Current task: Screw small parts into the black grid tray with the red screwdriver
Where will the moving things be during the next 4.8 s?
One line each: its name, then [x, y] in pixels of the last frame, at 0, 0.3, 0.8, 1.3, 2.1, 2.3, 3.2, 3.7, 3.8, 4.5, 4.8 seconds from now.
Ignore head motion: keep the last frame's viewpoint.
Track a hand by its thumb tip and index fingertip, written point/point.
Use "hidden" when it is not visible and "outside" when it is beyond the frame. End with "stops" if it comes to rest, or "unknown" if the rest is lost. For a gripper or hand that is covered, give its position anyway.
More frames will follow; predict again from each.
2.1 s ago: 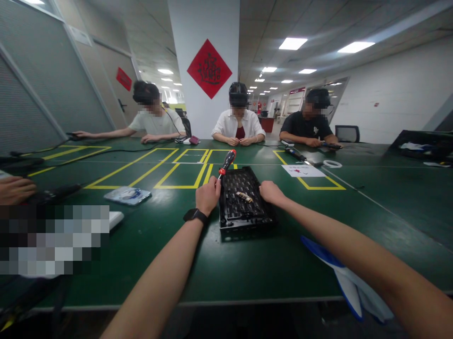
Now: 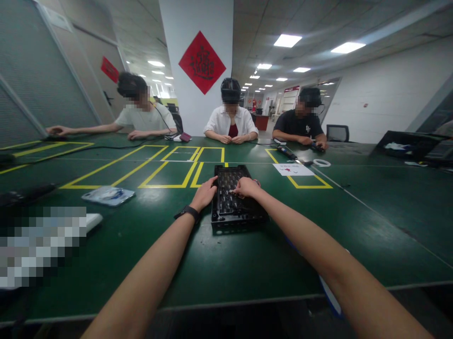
small brass-colored metal bracket: [236, 192] [233, 184] [226, 213] [228, 217] stops
right hand: [234, 192]/[238, 192] [234, 187]/[236, 188] [231, 216]/[229, 212] [233, 219]/[233, 216] stops

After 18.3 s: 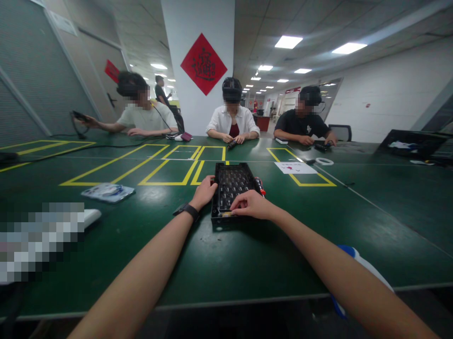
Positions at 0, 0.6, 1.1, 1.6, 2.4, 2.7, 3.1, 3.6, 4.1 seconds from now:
right hand: [233, 215]/[232, 211] [233, 215]/[231, 210] [233, 215]/[232, 212] [233, 215]/[232, 212] [233, 194]/[234, 194] [228, 194]/[228, 192] [223, 208]/[224, 206] [222, 211]/[221, 211] [223, 206]/[222, 203]

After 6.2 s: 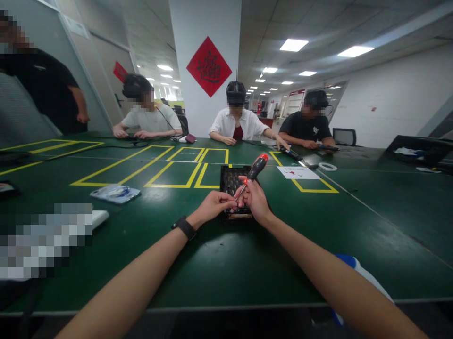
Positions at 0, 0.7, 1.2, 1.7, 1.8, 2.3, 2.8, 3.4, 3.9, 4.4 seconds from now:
red and black screwdriver: [250, 178] [249, 185] [246, 186] [249, 185] [248, 184] [250, 187] stops
right hand: [250, 180]/[240, 178] [249, 184]/[243, 182] [246, 184]/[239, 182] [247, 188]/[240, 183] stops

